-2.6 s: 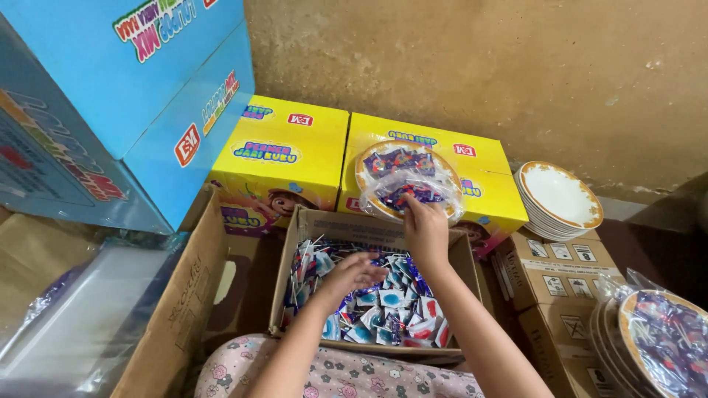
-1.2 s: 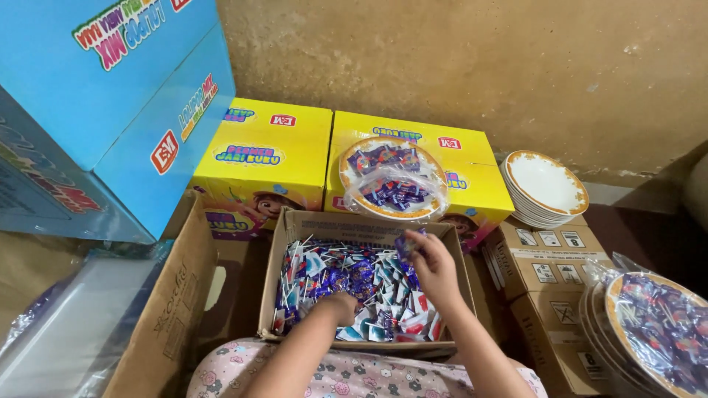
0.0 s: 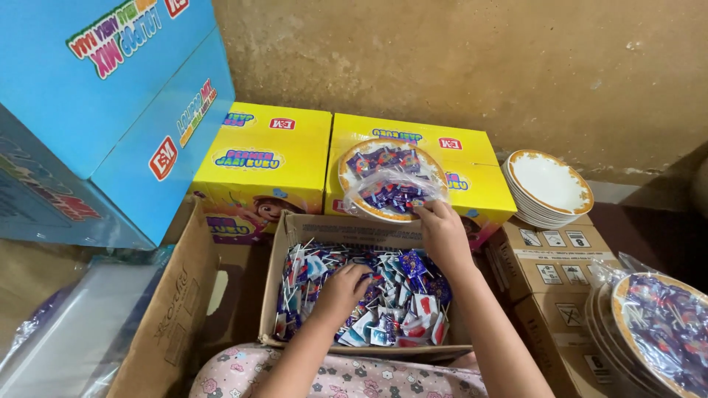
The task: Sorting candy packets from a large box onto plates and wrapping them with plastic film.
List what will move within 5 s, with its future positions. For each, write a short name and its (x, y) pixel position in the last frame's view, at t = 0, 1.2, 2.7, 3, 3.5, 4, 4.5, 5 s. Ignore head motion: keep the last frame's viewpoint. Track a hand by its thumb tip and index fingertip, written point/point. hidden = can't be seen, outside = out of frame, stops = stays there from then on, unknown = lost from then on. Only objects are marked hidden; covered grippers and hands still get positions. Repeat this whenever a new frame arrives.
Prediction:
purple lollipop packet: (366, 279) (376, 212) hidden hidden hidden hidden hidden hidden
purple lollipop packet: hidden hidden hidden hidden (349, 266) (347, 263) (354, 272) (397, 230)
left hand: (367, 282)/(369, 274) (391, 213)/(390, 210) (351, 300)/(354, 294) (372, 354)/(363, 320) (358, 271)/(357, 259) (348, 274)/(354, 258) (362, 282)/(355, 269) (386, 232)/(402, 225)
right hand: (423, 218)/(415, 211) (455, 245)/(445, 235) (381, 317)/(373, 303) (391, 335)/(375, 314) (390, 273)/(393, 257) (400, 269)/(399, 255) (400, 276)/(400, 271) (392, 291)/(388, 283)

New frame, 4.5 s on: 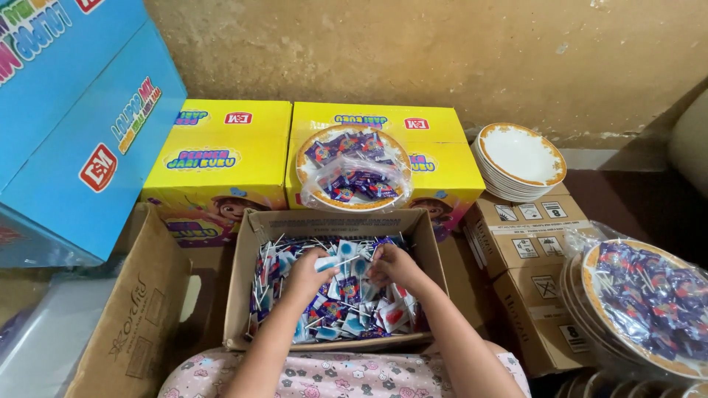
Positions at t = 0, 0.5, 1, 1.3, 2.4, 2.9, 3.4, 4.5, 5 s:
purple lollipop packet: (329, 263) (354, 220) (364, 198) hidden hidden hidden hidden hidden hidden
purple lollipop packet: hidden hidden hidden hidden (383, 254) (403, 193) hidden hidden hidden
purple lollipop packet: hidden hidden hidden hidden hidden hidden hidden (360, 267) (320, 223)
left hand: (337, 273)/(329, 260) (344, 223)/(358, 215) (377, 208)/(368, 198) (368, 245)/(378, 235) (356, 271)/(357, 259) (356, 272)/(358, 261) (356, 274)/(357, 263) (357, 275)/(361, 266) (335, 218)/(325, 210)
right hand: (376, 262)/(375, 257) (370, 279)/(365, 271) (369, 277)/(365, 272) (366, 283)/(360, 278) (380, 240)/(380, 233) (408, 195)/(405, 191) (390, 186)/(391, 181) (378, 212)/(391, 188) (399, 222)/(402, 207)

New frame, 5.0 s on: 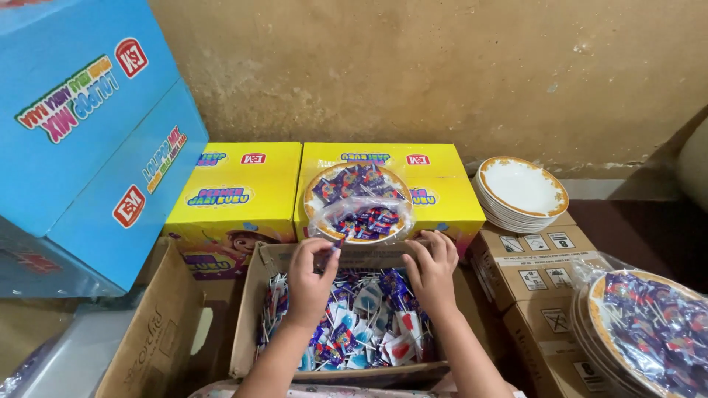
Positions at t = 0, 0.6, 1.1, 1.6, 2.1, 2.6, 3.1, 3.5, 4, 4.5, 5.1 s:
purple lollipop packet: (325, 256) (330, 246) (336, 232) hidden hidden hidden hidden hidden hidden hidden hidden
purple lollipop packet: hidden hidden hidden hidden hidden hidden hidden (387, 284) (378, 290) (366, 280) (360, 233)
purple lollipop packet: hidden hidden hidden hidden hidden hidden hidden (331, 291) (324, 282) (321, 284) (318, 277)
left hand: (339, 252)/(330, 244) (318, 255)/(328, 234) (335, 239)/(340, 236) (362, 242)/(347, 221) (388, 231)/(375, 204) (343, 315)/(359, 293) (334, 302)/(333, 299) (337, 297)/(333, 283) (324, 288)/(316, 270) (319, 290)/(323, 281) (315, 286)/(314, 278)
right hand: (402, 254)/(405, 240) (401, 255)/(403, 248) (399, 259)/(400, 254) (394, 267)/(397, 262) (392, 276)/(392, 270) (375, 337)/(354, 316) (364, 310)/(364, 303) (387, 281)/(375, 276) (388, 280)/(381, 275) (372, 289)/(361, 282) (366, 243)/(360, 230)

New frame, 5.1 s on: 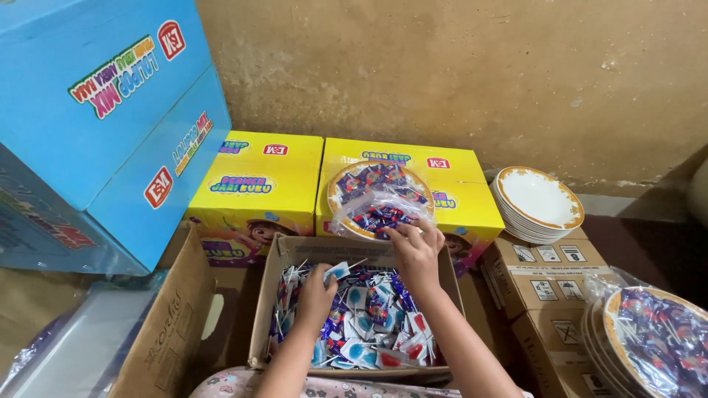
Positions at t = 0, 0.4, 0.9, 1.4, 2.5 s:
purple lollipop packet: (336, 272) (345, 273) (356, 281) (372, 248) hidden
left hand: (333, 280)/(332, 272) (339, 278)/(337, 269) (352, 285)/(353, 277) (364, 258)/(366, 250) (346, 317)/(360, 288)
right hand: (391, 242)/(386, 228) (394, 249)/(395, 230) (368, 268)/(379, 236) (424, 267)/(423, 256) (396, 326)/(366, 305)

